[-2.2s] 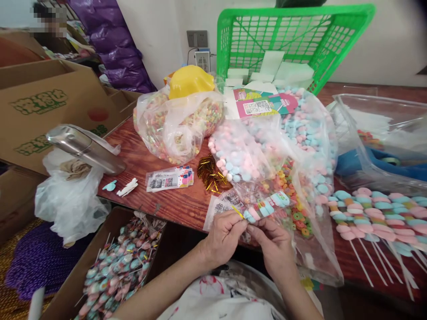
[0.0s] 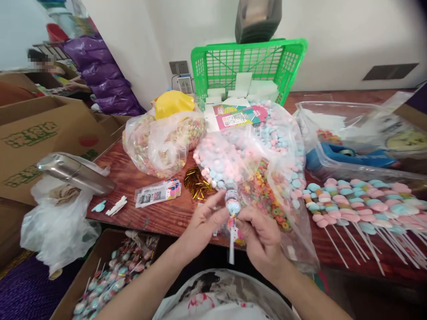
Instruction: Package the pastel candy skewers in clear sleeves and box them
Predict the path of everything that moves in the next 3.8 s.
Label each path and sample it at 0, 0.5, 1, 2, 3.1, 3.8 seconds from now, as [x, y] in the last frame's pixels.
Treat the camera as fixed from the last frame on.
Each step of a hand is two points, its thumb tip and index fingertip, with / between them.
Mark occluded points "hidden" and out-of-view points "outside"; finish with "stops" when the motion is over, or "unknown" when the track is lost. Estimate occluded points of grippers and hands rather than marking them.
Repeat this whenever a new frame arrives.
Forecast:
sleeved pastel candy skewer: [232, 204] [232, 216] hidden hidden hidden hidden
pastel candy skewer: hidden hidden hidden [363, 233] [318, 219] [295, 239]
left hand: [225, 208]/[227, 189] [220, 237]/[211, 198] [126, 262]/[138, 258] [217, 227]/[234, 220] [220, 231]/[237, 226] [224, 232]/[233, 228]
right hand: [244, 221]/[240, 229] [219, 236]/[219, 242] [232, 260]/[225, 268] [360, 225]/[354, 223] [358, 240]/[365, 239] [324, 246]/[319, 253]

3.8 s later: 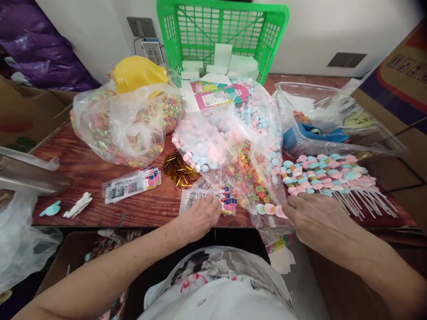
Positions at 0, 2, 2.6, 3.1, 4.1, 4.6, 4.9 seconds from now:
pastel candy skewer: [275, 211] [292, 202] [239, 200] [226, 205] [222, 213] [218, 219] [215, 217]
clear printed sleeve: [208, 203] [215, 196] [207, 193] [206, 196] [212, 212] [211, 221] [208, 218]
left hand: [211, 215]/[219, 210] [205, 200]/[199, 206] [205, 201]/[199, 206] [206, 204]/[202, 208] [235, 239]/[228, 197] [214, 224]/[210, 225] [210, 219]/[205, 223]
right hand: [298, 212]/[295, 218] [322, 215]/[322, 215] [266, 209]/[265, 214] [248, 208]/[244, 212] [234, 212]/[234, 222] [235, 212]/[234, 224] [239, 213]/[235, 221]

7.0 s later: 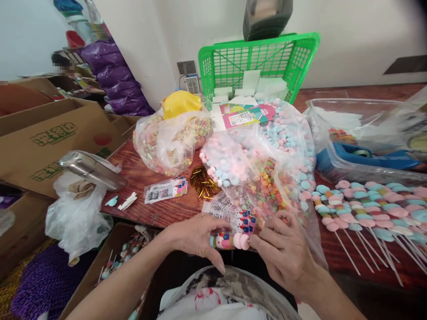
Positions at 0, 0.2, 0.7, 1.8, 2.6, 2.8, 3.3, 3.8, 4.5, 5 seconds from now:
pastel candy skewer: [226, 241] [227, 249] [224, 255] [221, 242] [219, 237] [224, 246] [226, 262] [221, 270] [201, 271] [184, 254]
clear printed sleeve: [222, 241] [224, 250] [223, 256] [222, 240] [220, 236] [224, 246] [226, 262] [221, 270] [199, 260] [184, 254]
left hand: [227, 278]/[232, 240] [235, 293]/[221, 262] [237, 297]/[221, 264] [239, 240]/[231, 252] [223, 224]/[224, 240] [232, 236]/[231, 254] [242, 243]/[233, 260] [237, 277]/[226, 285] [212, 271]/[206, 281] [192, 236]/[191, 252]
right hand: [260, 242]/[249, 243] [262, 246]/[250, 245] [250, 243]/[247, 255] [240, 230]/[231, 228] [233, 239]/[231, 224] [238, 241]/[233, 245] [251, 244]/[246, 241] [242, 261]/[242, 275] [214, 255]/[218, 269] [200, 196]/[200, 199]

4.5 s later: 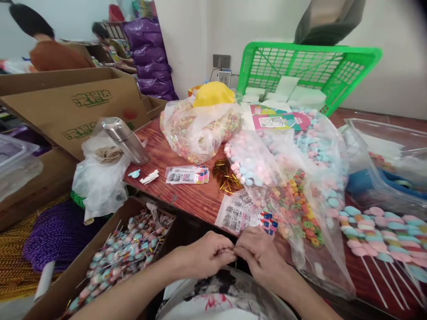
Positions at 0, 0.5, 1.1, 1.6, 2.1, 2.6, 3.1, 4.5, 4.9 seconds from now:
pastel candy skewer: [223, 258] [208, 237] [223, 241] [241, 248] [241, 245] [231, 261] [225, 282] [237, 209] [226, 234]
clear printed sleeve: [222, 247] [208, 237] [223, 241] [241, 248] [236, 254] [230, 262] [223, 282] [237, 206] [226, 234]
gold twist tie: hidden hidden hidden [252, 227] [254, 232] [247, 243] [252, 271] [241, 241] hidden
left hand: [238, 260]/[228, 268] [217, 222]/[214, 237] [244, 221]/[239, 233] [252, 234]/[246, 246] [254, 229]/[247, 247] [253, 261]/[248, 267] [244, 304]/[247, 304] [229, 178]/[249, 180] [245, 241]/[246, 224]
right hand: [238, 245]/[240, 260] [224, 186]/[223, 190] [243, 218]/[236, 222] [260, 235]/[253, 232] [259, 234]/[257, 240] [257, 258]/[255, 268] [262, 302]/[254, 306] [247, 237]/[249, 251] [236, 233]/[234, 243]

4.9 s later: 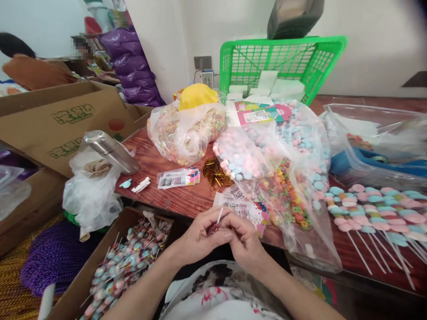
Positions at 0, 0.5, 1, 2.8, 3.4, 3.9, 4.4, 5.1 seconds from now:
pastel candy skewer: hidden hidden hidden hidden hidden [359, 223] [287, 209] [285, 216]
left hand: [232, 234]/[233, 218] [182, 247]/[189, 238] [240, 214]/[247, 217] [247, 214]/[247, 219] [243, 213]/[243, 220] [250, 222]/[252, 223] [243, 213]/[249, 216] [248, 215]/[245, 220]
right hand: [224, 228]/[223, 238] [233, 256]/[225, 255] [361, 223]/[349, 218] unknown

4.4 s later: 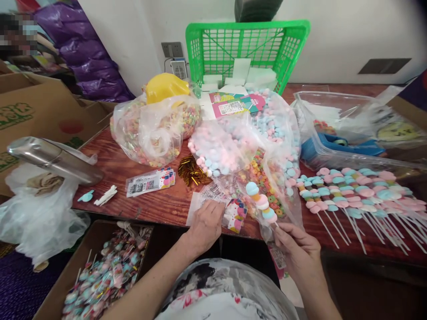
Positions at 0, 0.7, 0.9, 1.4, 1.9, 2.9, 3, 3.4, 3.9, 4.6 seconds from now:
pastel candy skewer: [261, 203] [259, 210] [256, 213] [256, 220] [258, 225] [252, 230] [250, 229] [241, 229] [233, 224] [233, 218]
clear printed sleeve: [219, 212] [222, 211] [223, 211] [221, 212] [219, 211] [220, 215] [220, 215] [218, 213] [215, 212] [211, 199]
left hand: [219, 213]/[225, 215] [224, 214]/[222, 219] [225, 213]/[224, 219] [226, 215]/[226, 219] [228, 219]/[227, 221] [228, 222]/[227, 225] [227, 222]/[227, 224] [225, 223]/[231, 217] [222, 222]/[229, 215] [218, 214]/[228, 198]
right hand: [277, 230]/[275, 225] [283, 234]/[278, 233] [281, 238]/[275, 236] [284, 243]/[279, 239] [298, 246]/[289, 239] [287, 248]/[278, 244] [283, 249]/[275, 244] [270, 247]/[263, 247] [256, 237]/[250, 237] [258, 240]/[250, 235]

